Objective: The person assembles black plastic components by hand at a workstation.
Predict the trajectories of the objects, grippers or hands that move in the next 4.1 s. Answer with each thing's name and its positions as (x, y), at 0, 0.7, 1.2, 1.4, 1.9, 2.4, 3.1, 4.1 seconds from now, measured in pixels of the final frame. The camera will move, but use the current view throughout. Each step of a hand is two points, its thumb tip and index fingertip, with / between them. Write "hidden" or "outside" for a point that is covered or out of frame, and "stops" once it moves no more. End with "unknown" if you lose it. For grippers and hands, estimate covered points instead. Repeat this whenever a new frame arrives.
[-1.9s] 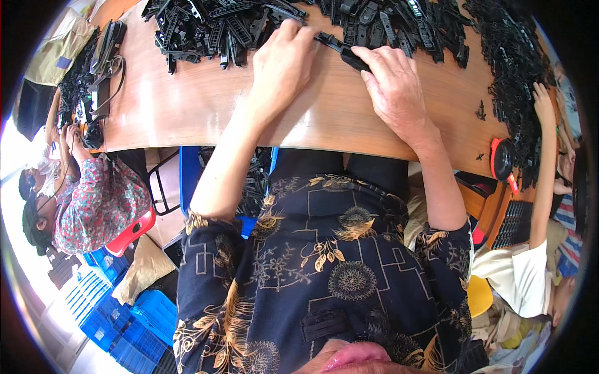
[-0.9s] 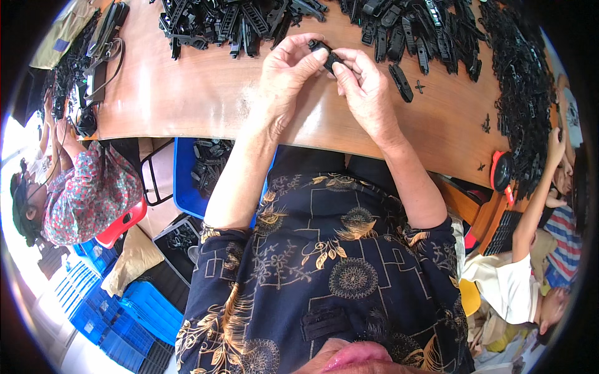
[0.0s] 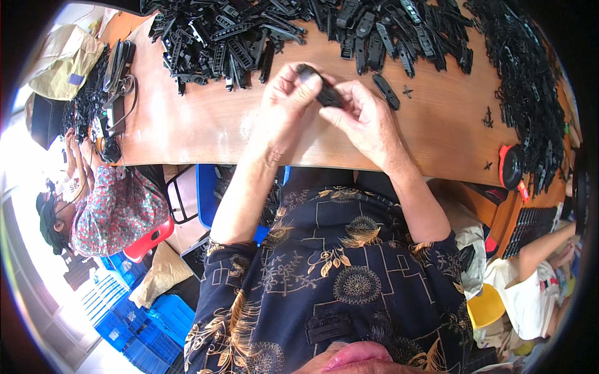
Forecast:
black plastic cover: (321, 89) (300, 52) (286, 29) (298, 85) (313, 100) (295, 114) hidden hidden
black plastic cover: (386, 92) (390, 80) (381, 76) (355, 90) (358, 87) (319, 107) (218, 188) hidden
black plastic slotted base: hidden hidden (308, 21) (334, 63) (336, 75) (309, 98) hidden hidden
left hand: (318, 80)/(319, 72) (277, 37)/(285, 27) (309, 36)/(292, 24) (329, 55)/(332, 60) (329, 64)/(341, 81) (320, 111)/(315, 92) (229, 187)/(220, 173) (317, 20)/(315, 1)
right hand: (324, 115)/(335, 92) (403, 88)/(396, 74) (382, 89)/(376, 62) (360, 98)/(356, 65) (353, 95)/(357, 82) (329, 128)/(338, 100) (315, 78)/(317, 40) (386, 44)/(378, 30)

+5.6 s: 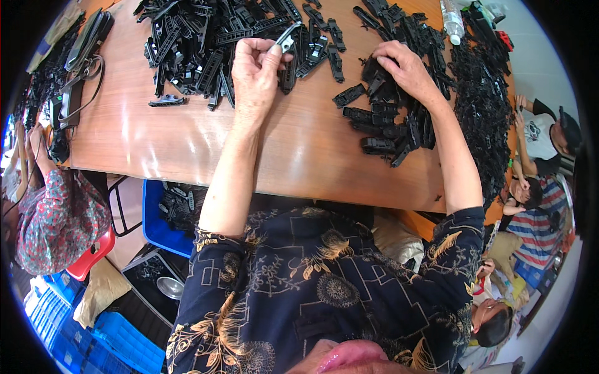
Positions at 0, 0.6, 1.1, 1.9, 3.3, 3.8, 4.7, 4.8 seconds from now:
black plastic slotted base: (285, 38) (296, 40) (309, 72) (319, 139) hidden hidden hidden hidden
black plastic cover: (336, 35) (338, 41) (334, 70) (339, 142) (306, 140) (305, 136) (303, 131) (299, 135)
black plastic slotted base: hidden hidden hidden hidden (345, 82) (330, 79) (325, 106) (319, 108)
left hand: (279, 46)/(273, 44) (282, 54)/(291, 29) (306, 88)/(305, 63) (309, 119)/(318, 119) (307, 115)/(312, 114) (315, 68)/(327, 62) (309, 89)/(316, 90) (302, 94)/(310, 92)
right hand: (381, 59)/(377, 52) (338, 41)/(337, 30) (358, 96)/(343, 80) (341, 151)/(344, 141) (334, 149)/(340, 133) (342, 119)/(339, 111) (375, 98)/(367, 79) (375, 99)/(360, 85)

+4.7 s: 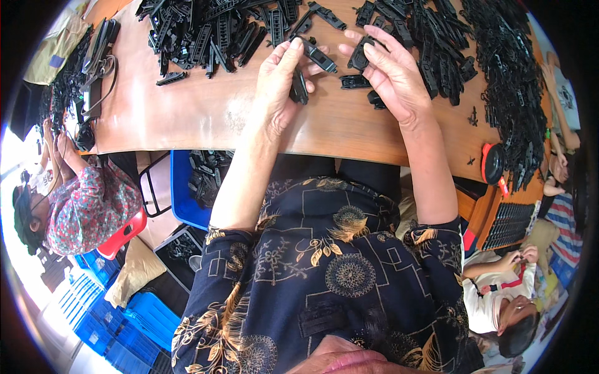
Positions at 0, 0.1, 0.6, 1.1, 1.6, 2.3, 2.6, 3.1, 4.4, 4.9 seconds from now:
black plastic cover: (299, 86) (294, 91) (286, 84) (267, 103) (241, 172) hidden hidden hidden hidden hidden
black plastic slotted base: (317, 56) (311, 59) (290, 57) (272, 83) (229, 141) hidden hidden hidden hidden hidden
black plastic cover: (362, 53) (362, 52) (309, 70) (286, 90) (247, 148) hidden hidden hidden hidden hidden
black plastic slotted base: hidden hidden (298, 51) (298, 51) (298, 51) (296, 43) (290, 49) (294, 63) (296, 68) hidden
black plastic cover: hidden hidden hidden (364, 82) (364, 82) (345, 66) (337, 59) (315, 72) (306, 84) hidden
black plastic cover: hidden hidden hidden hidden hidden hidden hidden hidden (405, 75) (392, 79)
left hand: (297, 42)/(308, 44) (290, 48)/(303, 47) (306, 65)/(297, 54) (291, 92)/(282, 73) (241, 152)/(237, 134) (292, 59)/(294, 48) (294, 63)/(288, 45) (300, 74)/(295, 60) (307, 82)/(301, 62) (323, 19)/(333, 9)
right hand: (373, 42)/(366, 27) (373, 42)/(358, 33) (323, 76)/(314, 61) (298, 107)/(311, 77) (252, 167)/(259, 147) (356, 75)/(344, 59) (343, 70)/(349, 60) (320, 83)/(326, 73) (310, 106)/(317, 98) (400, 80)/(393, 70)

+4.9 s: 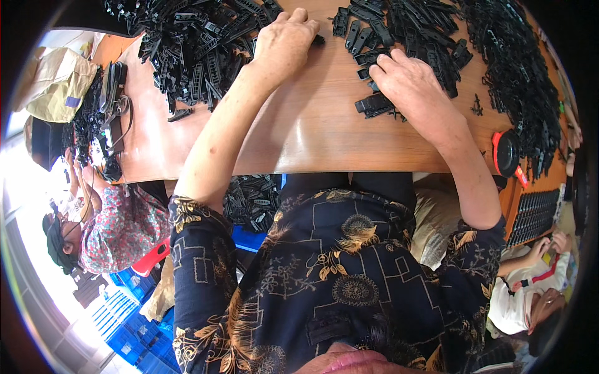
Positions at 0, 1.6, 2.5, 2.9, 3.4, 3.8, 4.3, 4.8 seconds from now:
black plastic slotted base: (314, 39) (281, 68) hidden hidden hidden hidden hidden hidden
black plastic cover: (376, 84) (288, 77) (216, 191) hidden hidden hidden hidden hidden
black plastic slotted base: hidden hidden (275, 58) (271, 56) (290, 79) (268, 89) (279, 105) (298, 119)
black plastic cover: hidden hidden (362, 84) (357, 82) (314, 72) (291, 88) (299, 108) (314, 125)
left hand: (304, 35)/(311, 24) (303, 76)/(297, 59) (225, 194)/(212, 180) (270, 71)/(262, 61) (300, 85)/(287, 70) (283, 94)/(276, 80) (290, 102)/(293, 91) (313, 131)/(311, 113)
right hand: (389, 82)/(380, 73) (303, 86)/(303, 76) (359, 119)/(351, 108) (368, 107)/(355, 98) (332, 82)/(333, 69) (314, 97)/(311, 83) (323, 122)/(319, 111) (315, 145)/(321, 123)

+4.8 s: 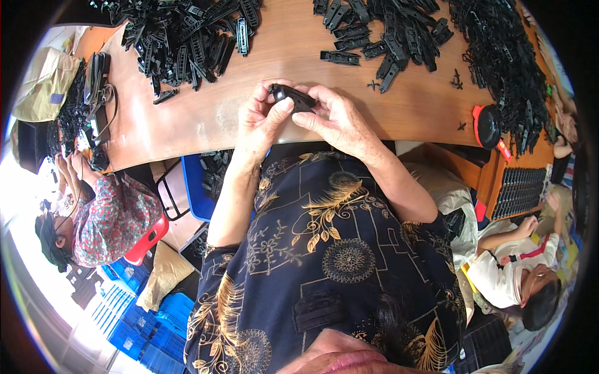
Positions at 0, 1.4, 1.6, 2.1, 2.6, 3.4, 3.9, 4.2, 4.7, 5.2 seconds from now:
black plastic cover: (295, 97) (251, 81) (255, 91) (247, 121) hidden hidden hidden hidden hidden hidden
black plastic cover: (340, 58) (280, 68) (284, 74) (271, 103) (213, 167) hidden hidden hidden hidden hidden
black plastic slotted base: hidden (264, 53) (269, 62) (253, 96) hidden hidden hidden hidden hidden hidden
black plastic slotted base: hidden hidden hidden hidden hidden (255, 20) (265, 35) (281, 54) (280, 58) (273, 60)
black plastic cover: hidden hidden hidden hidden hidden (352, 41) (341, 38) (316, 39) (294, 70) (287, 68)
left hand: (293, 103)/(291, 87) (275, 72)/(266, 50) (279, 81)/(270, 62) (266, 102)/(262, 89) (220, 173)/(211, 160) (247, 26)/(252, 15) (259, 28)/(256, 30) (268, 48)/(271, 50) (286, 66)/(284, 61) (287, 67)/(286, 54)
right hand: (296, 117)/(301, 97) (286, 68)/(280, 59) (289, 74)/(285, 69) (276, 122)/(280, 102) (368, 88)/(360, 79) (340, 89)/(333, 83) (357, 43)/(351, 34) (323, 50)/(318, 36) (302, 71)/(298, 66) (293, 84)/(297, 75)

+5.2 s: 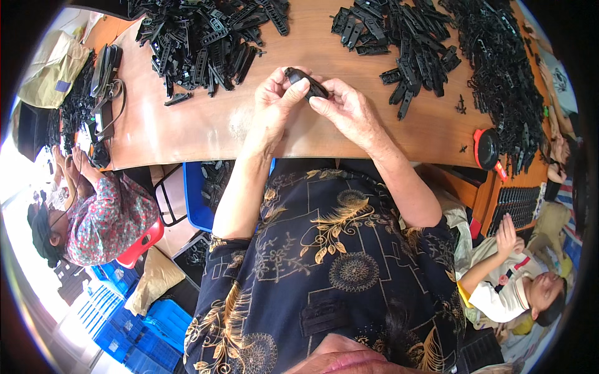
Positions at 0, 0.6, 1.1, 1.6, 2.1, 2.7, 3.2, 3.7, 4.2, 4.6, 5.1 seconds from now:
black plastic cover: (308, 84) (293, 62) (280, 44) (308, 72) (293, 72) (334, 116) stops
black plastic slotted base: hidden (282, 26) (309, 47) (323, 59) (302, 58) hidden hidden hidden hidden hidden hidden
black plastic cover: hidden hidden (336, 62) (337, 80) (316, 63) (298, 58) (299, 41) (299, 41) (299, 41) (299, 41) hidden
black plastic slotted base: hidden hidden hidden hidden hidden outside (292, 7) (324, 33) (319, 52) (303, 51) hidden
black plastic cover: hidden hidden hidden hidden hidden hidden (370, 31) (338, 49) (331, 62) (319, 63) (325, 87)
left hand: (308, 84)/(308, 71) (273, 27)/(279, 21) (305, 39)/(300, 38) (334, 72)/(322, 61) (319, 68)/(316, 59) (314, 73)/(309, 59) (293, 14)/outside (332, 61)/(319, 32) (333, 58)/(321, 46) (319, 60)/(315, 48) (324, 66)/(321, 47)
right hand: (311, 101)/(314, 92) (381, 59)/(375, 51) (341, 67)/(336, 51) (336, 77)/(334, 69) (318, 86)/(319, 76) (375, 34)/(380, 23) (375, 29)/(378, 27) (353, 50)/(337, 44) (342, 67)/(333, 59) (323, 75)/(324, 69) (380, 56)/(376, 43)

